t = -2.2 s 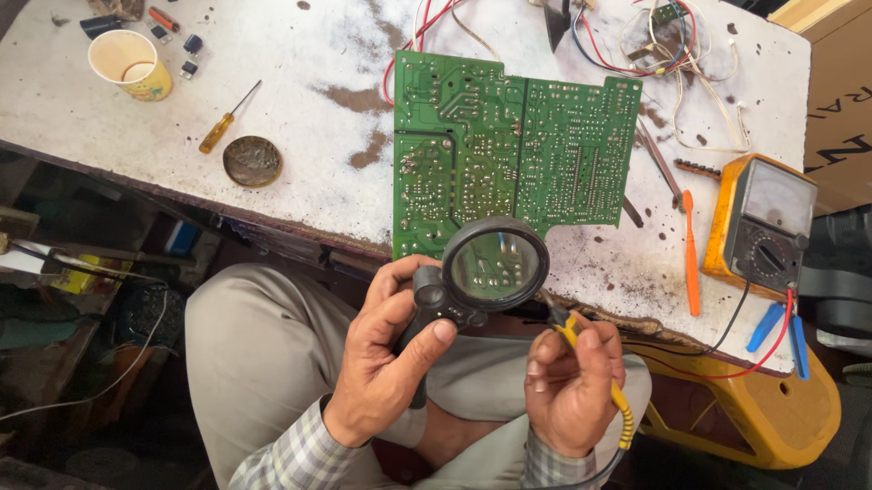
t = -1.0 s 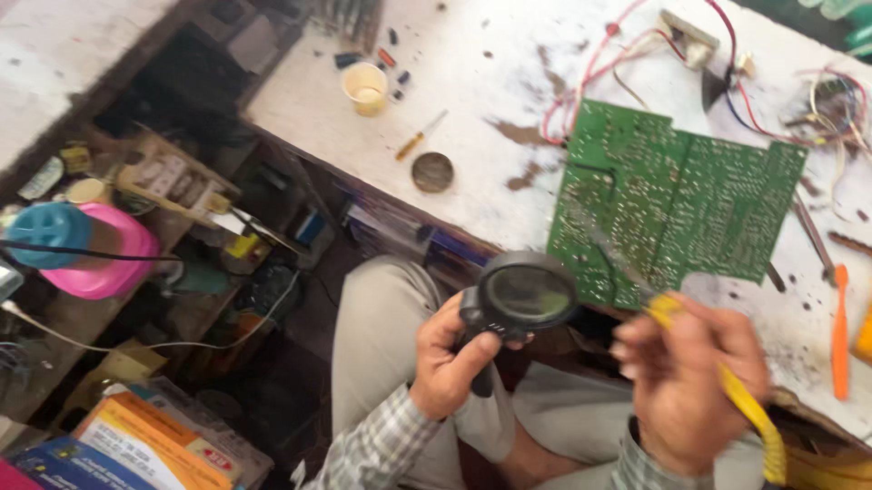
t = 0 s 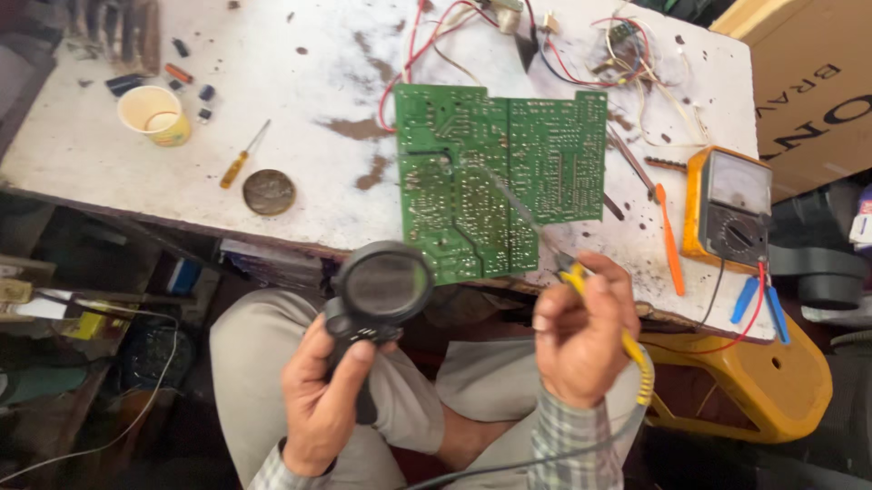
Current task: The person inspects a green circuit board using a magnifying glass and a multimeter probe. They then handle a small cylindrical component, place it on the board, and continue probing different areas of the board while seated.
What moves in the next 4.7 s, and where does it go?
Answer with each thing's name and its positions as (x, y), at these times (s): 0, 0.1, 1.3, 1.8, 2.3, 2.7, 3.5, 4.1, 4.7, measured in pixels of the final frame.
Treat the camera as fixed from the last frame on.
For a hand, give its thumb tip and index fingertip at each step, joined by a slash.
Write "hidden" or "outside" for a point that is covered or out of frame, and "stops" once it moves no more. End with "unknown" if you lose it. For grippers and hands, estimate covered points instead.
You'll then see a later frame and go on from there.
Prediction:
black magnifying glass: (372, 310) (413, 299) (544, 268) (541, 268) (538, 267) (498, 270) (391, 277) (421, 313) (514, 285)
yellow soldering iron: (574, 276) (599, 288) (610, 303) (609, 301) (658, 318) (679, 341) (650, 350) (626, 358) (624, 334)
left hand: (364, 347)/(378, 324) (402, 336)/(412, 315) (538, 298)/(536, 279) (535, 298)/(533, 279) (531, 298)/(529, 277) unknown
right hand: (604, 282)/(588, 263) (631, 293)/(611, 277) (624, 304)/(611, 291) (624, 303)/(613, 290) (687, 322)/(670, 311) (699, 339)/(680, 333) unknown

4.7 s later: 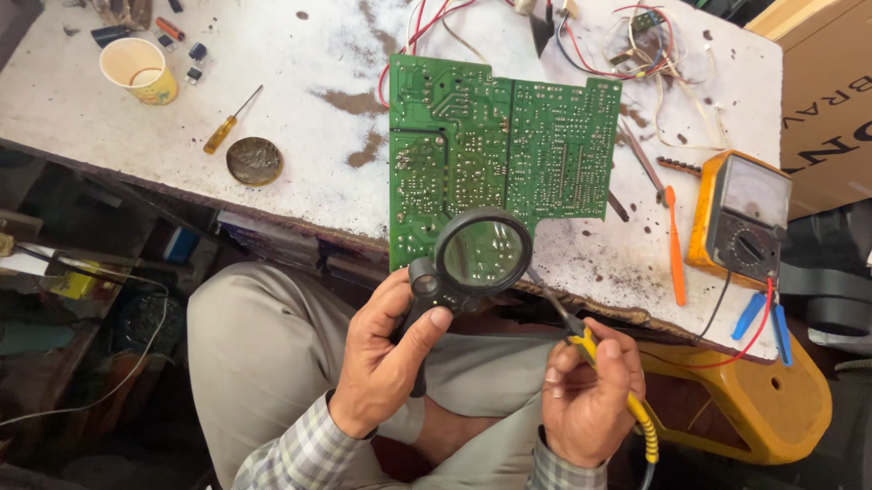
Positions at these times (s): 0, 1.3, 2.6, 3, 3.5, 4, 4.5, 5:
yellow soldering iron: (586, 343) (543, 323) (550, 317) (548, 317) (540, 326) (549, 322) (546, 317) (530, 328)
right hand: (615, 348)/(592, 327) (562, 324)/(552, 310) (573, 317)/(556, 304) (570, 315)/(553, 304) (558, 329)/(548, 315) (574, 321)/(557, 312) (570, 314)/(551, 306) (546, 327)/(538, 315)

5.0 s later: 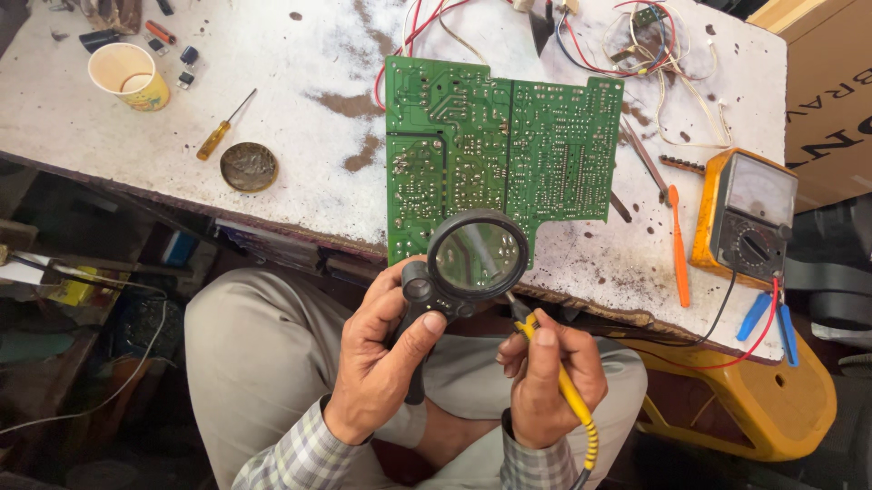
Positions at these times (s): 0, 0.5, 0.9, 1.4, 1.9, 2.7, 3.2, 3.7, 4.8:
black magnifying glass: (454, 284) (441, 286) (415, 297) (278, 345) (280, 339) (454, 276) stops
yellow soldering iron: (533, 332) (648, 373) (650, 377) (382, 247) (326, 223) (557, 328) (549, 322) (558, 330) (570, 318)
left hand: (437, 319)/(447, 289) (425, 320)/(431, 280) (402, 328)/(414, 304) (264, 368)/(294, 348) (264, 364)/(294, 346) (439, 309)/(449, 283) stops
right hand: (549, 332)/(541, 319) (673, 370)/(644, 375) (682, 379)/(655, 371) (373, 237)/(369, 220) (305, 203)/(309, 197) (582, 331)/(567, 313) (571, 322)/(553, 306) (579, 331)/(562, 314) (573, 306)/(566, 291)

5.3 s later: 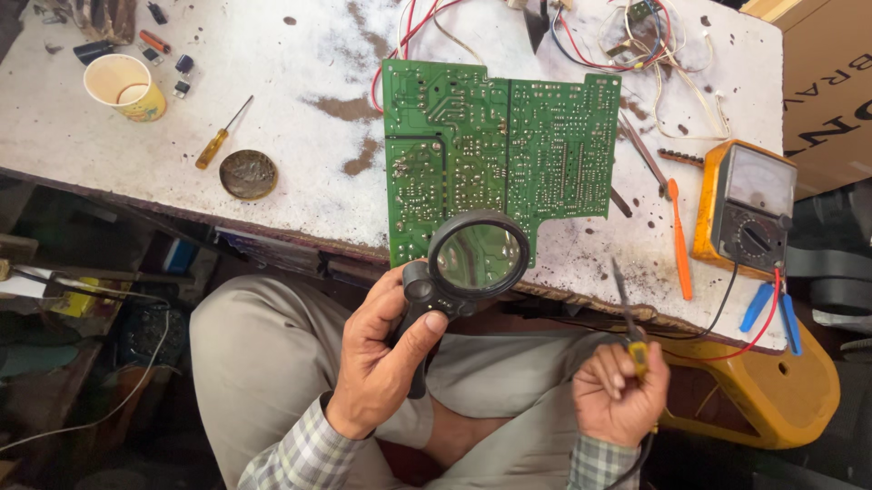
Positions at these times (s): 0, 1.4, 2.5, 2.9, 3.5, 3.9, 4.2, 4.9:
black magnifying glass: (455, 284) (456, 281) (455, 279) (457, 278) (451, 275) (451, 276) (450, 273) (442, 267)
yellow soldering iron: (636, 348) (599, 191) (595, 162) (589, 154) (599, 153) (591, 155) (584, 148) (636, 190)
left hand: (439, 319)/(448, 289) (440, 315)/(449, 288) (440, 313)/(449, 291) (442, 313)/(449, 288) (436, 310)/(444, 285) (436, 310)/(444, 285) (436, 308)/(443, 286) (428, 300)/(435, 275)
right hand: (666, 347)/(644, 334) (614, 165)/(588, 181) (606, 133)/(584, 152) (598, 124)/(579, 147) (608, 121)/(590, 145) (600, 125)/(581, 147) (591, 116)/(573, 141) (661, 165)/(629, 181)

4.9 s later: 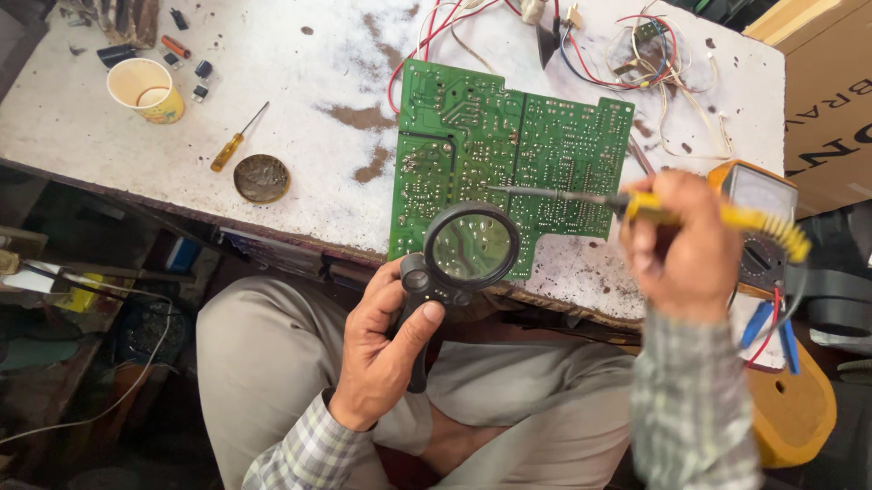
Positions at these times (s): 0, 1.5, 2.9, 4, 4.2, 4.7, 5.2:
yellow soldering iron: (643, 207) (579, 276) (600, 193) (598, 187) (604, 204) (620, 256) (563, 311)
left hand: (437, 309)/(444, 285) (440, 311)/(445, 289) (436, 309)/(443, 290) (440, 312)/(446, 293) (442, 316)/(448, 296) (443, 322)/(449, 296) (445, 326)/(452, 293)
right hand: (668, 184)/(636, 198) (600, 260)/(573, 261) (615, 168)/(595, 185) (607, 161)/(592, 181) (604, 170)/(588, 197) (646, 236)/(613, 241) (592, 304)/(563, 296)

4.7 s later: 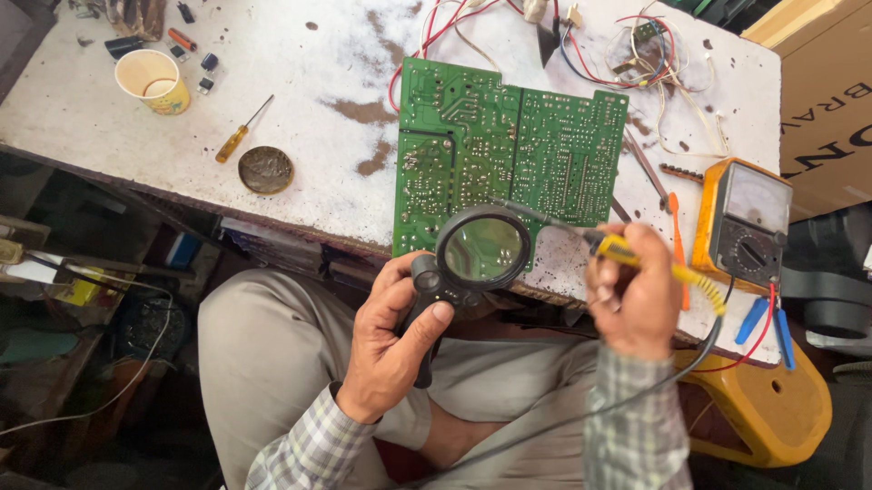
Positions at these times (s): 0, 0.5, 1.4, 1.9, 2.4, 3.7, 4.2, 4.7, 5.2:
yellow soldering iron: (616, 249) (560, 303) (529, 335) (494, 348) (525, 339) (553, 319) (555, 330) (653, 370) (578, 301)
right hand: (641, 230)/(609, 235) (588, 296)/(560, 288) (546, 331)/(537, 312) (499, 349)/(503, 325) (562, 343)/(549, 315) (576, 313)/(557, 296) (577, 334)/(566, 314) (677, 371)/(657, 355) (600, 295)/(575, 281)

